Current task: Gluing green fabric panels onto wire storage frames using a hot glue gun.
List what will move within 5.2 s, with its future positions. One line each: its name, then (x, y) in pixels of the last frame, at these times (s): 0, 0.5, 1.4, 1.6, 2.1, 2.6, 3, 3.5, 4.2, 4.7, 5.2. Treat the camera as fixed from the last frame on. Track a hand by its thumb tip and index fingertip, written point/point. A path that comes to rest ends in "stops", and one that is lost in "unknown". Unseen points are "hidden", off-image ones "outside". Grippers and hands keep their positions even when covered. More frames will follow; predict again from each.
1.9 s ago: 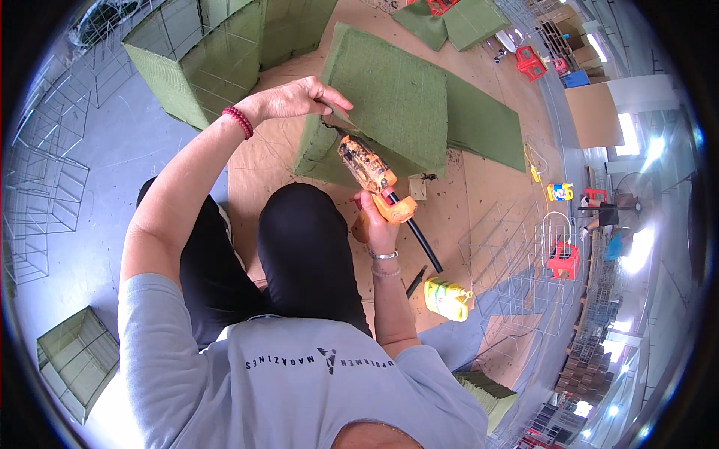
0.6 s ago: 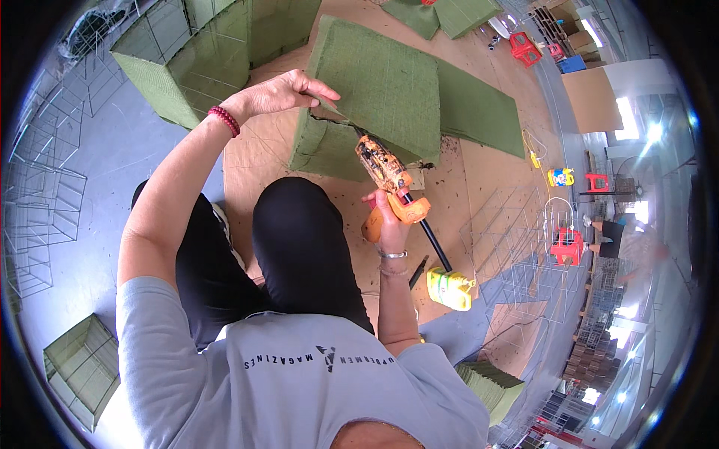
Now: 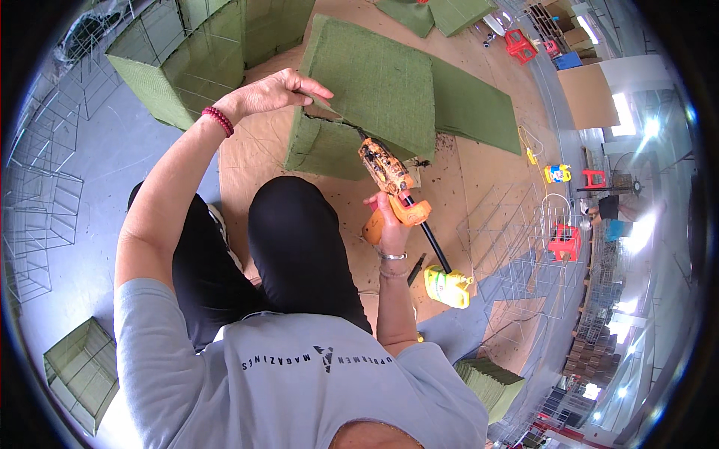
orange hot glue gun: (390, 180) (399, 183) (411, 185) (414, 187) (419, 190) (424, 194) (425, 194) (431, 197) (434, 197) stops
left hand: (311, 104)/(333, 99) (313, 101)/(333, 97) (313, 99)/(333, 97) (315, 99)/(334, 97) (316, 97)/(334, 94) (317, 95)/(335, 91) (317, 92)/(334, 89) (318, 92)/(335, 89) (317, 91)/(334, 88) (319, 88)/(335, 87) (323, 85)/(333, 86)
right hand: (382, 194)/(382, 193) (390, 195)/(388, 194) (403, 197)/(398, 198) (406, 198)/(401, 199) (410, 200)/(405, 202) (415, 203)/(410, 205) (417, 204)/(413, 204) (423, 205)/(417, 205) (427, 205)/(423, 205) stops

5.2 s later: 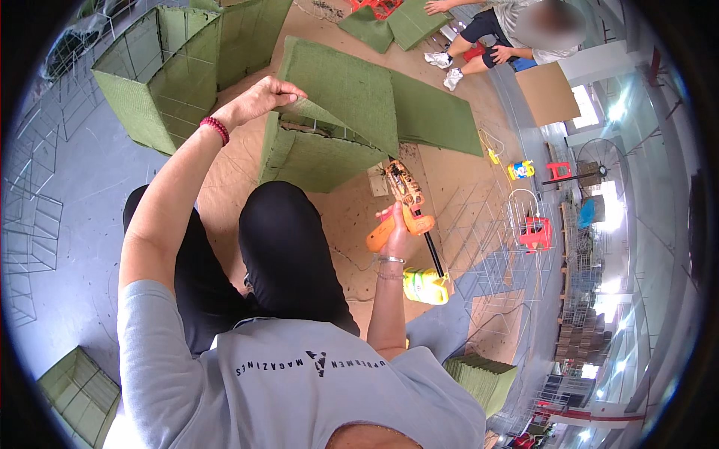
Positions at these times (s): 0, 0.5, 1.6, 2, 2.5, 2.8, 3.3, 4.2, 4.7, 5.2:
orange hot glue gun: (406, 196) (403, 197) (379, 192) (366, 190) (356, 189) (348, 184) (346, 183) (336, 182) (412, 222) (385, 185)
green fabric-covered wire box: (333, 113) (332, 115) (333, 114) (333, 114) (334, 115) (334, 114) (332, 114) (329, 110) (350, 112) (337, 100)
left hand: (296, 98)/(305, 99) (299, 94)/(307, 97) (302, 96)/(309, 99) (301, 97)/(309, 100) (300, 97)/(308, 100) (300, 98)/(309, 100) (299, 99)/(308, 100) (295, 100)/(303, 103) (290, 104)/(295, 104) (275, 121)/(286, 120)
right hand: (399, 203)/(396, 204) (399, 202)/(395, 204) (375, 198)/(375, 199) (361, 195)/(359, 195) (347, 195)/(350, 193) (337, 192)/(341, 191) (341, 192)/(342, 192) (335, 194)/(331, 193) (394, 229)/(386, 228) (383, 193)/(372, 190)

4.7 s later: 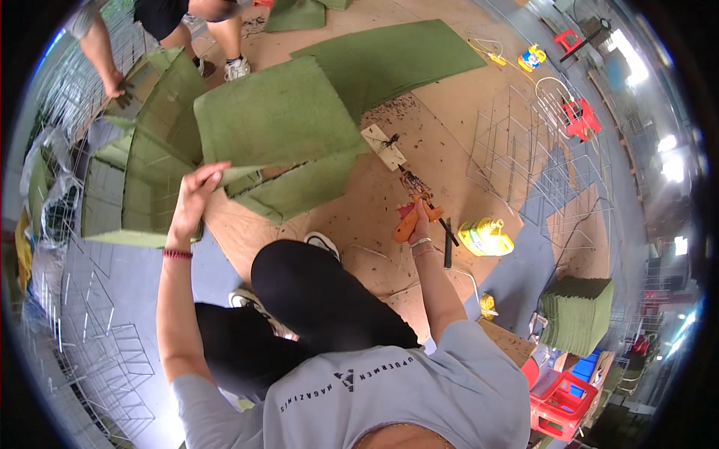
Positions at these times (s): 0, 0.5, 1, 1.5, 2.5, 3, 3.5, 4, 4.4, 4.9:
orange hot glue gun: (417, 200) (392, 167) (385, 154) (377, 169) stops
green fabric-covered wire box: (281, 135) (262, 132) (263, 133) (270, 149) (270, 144) (266, 146) (271, 141) stops
left hand: (219, 174)/(227, 167) (217, 199)/(227, 189) (229, 201)/(237, 190) (213, 215)/(219, 200) (215, 222)/(219, 209) (220, 221)/(218, 210) (258, 226)/(254, 222) (294, 176)/(305, 181) (297, 178)/(309, 181) (308, 177)/(318, 177)
right hand: (419, 199)/(410, 202) (397, 161)/(387, 162) (388, 153)/(367, 157) (369, 147)/(359, 160) (355, 155)/(357, 160) (344, 159)/(340, 163) (343, 161)/(339, 163) (343, 163)/(338, 164) (331, 172)/(326, 172) (333, 170)/(329, 170)

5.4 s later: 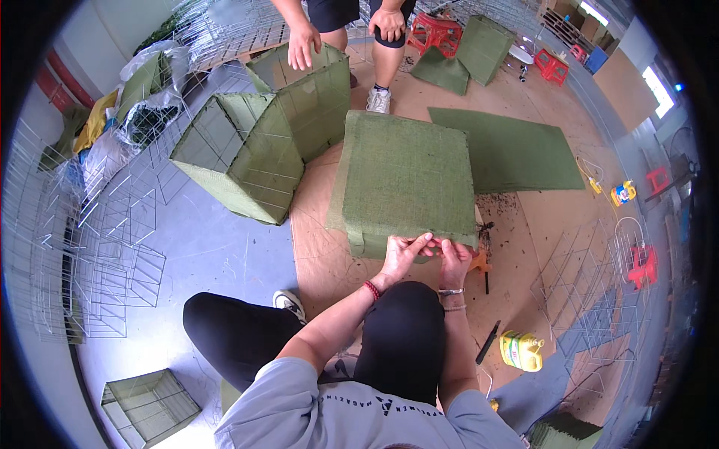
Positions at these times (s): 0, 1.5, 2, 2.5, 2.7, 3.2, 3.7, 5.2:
left hand: (428, 235)/(433, 239) (414, 233)/(417, 243) (392, 230)/(396, 240) (375, 228)/(381, 238) (375, 228)/(382, 238) (361, 221)/(365, 232) (357, 227)/(361, 238) (413, 235)/(417, 196)
right hand: (444, 240)/(440, 239) (423, 238)/(421, 236) (420, 237)/(418, 237) (412, 231)/(406, 231) (391, 233)/(386, 233) (394, 229)/(389, 229) (396, 229)/(391, 231) (411, 241)/(418, 204)

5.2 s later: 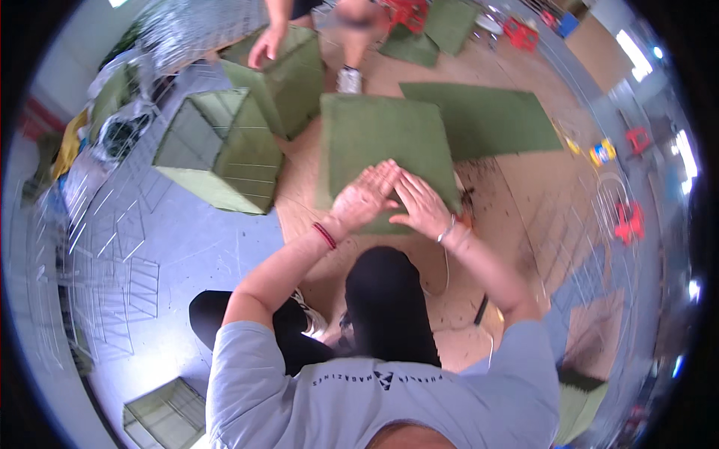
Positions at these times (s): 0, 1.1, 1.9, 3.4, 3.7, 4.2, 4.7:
green fabric-covered wire box: (385, 157) (387, 162) (367, 164) (391, 164) (389, 165) (388, 160) (387, 158)
right hand: (394, 213)/(396, 176) (402, 201)/(405, 173) (408, 197)/(411, 172) (399, 199)/(409, 174) (403, 200)/(411, 174) (401, 199)/(415, 171) (403, 200)/(418, 173)

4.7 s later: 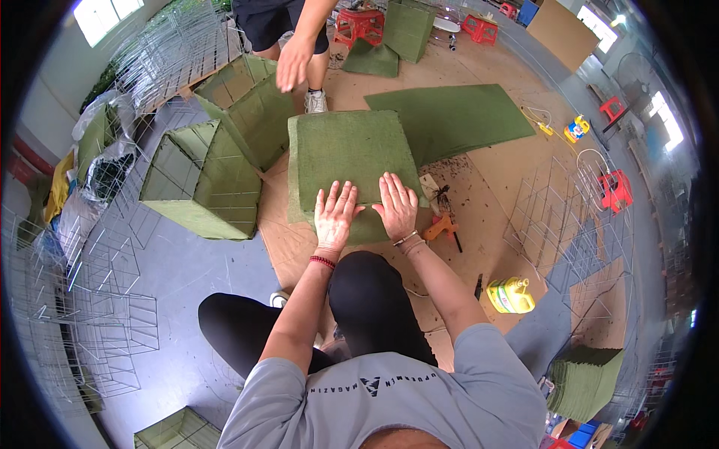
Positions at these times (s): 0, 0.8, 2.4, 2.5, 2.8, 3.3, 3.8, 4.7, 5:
green fabric-covered wire box: (352, 168) (353, 169) (349, 169) (348, 169) (352, 174) (373, 173) (350, 178) stops
left hand: (359, 207)/(353, 187) (358, 206)/(353, 189) (342, 213)/(338, 190) (342, 214)/(338, 192) (315, 222)/(301, 208) (361, 218)/(351, 202) (351, 260)/(342, 255) (265, 216)/(256, 207) (351, 213)/(347, 181)
right hand: (373, 206)/(383, 178) (374, 208)/(378, 186) (362, 207)/(363, 174) (364, 208)/(365, 175) (409, 199)/(412, 170) (451, 194)/(453, 171) (445, 191)/(446, 168) (363, 206)/(368, 177) (366, 212)/(362, 178)

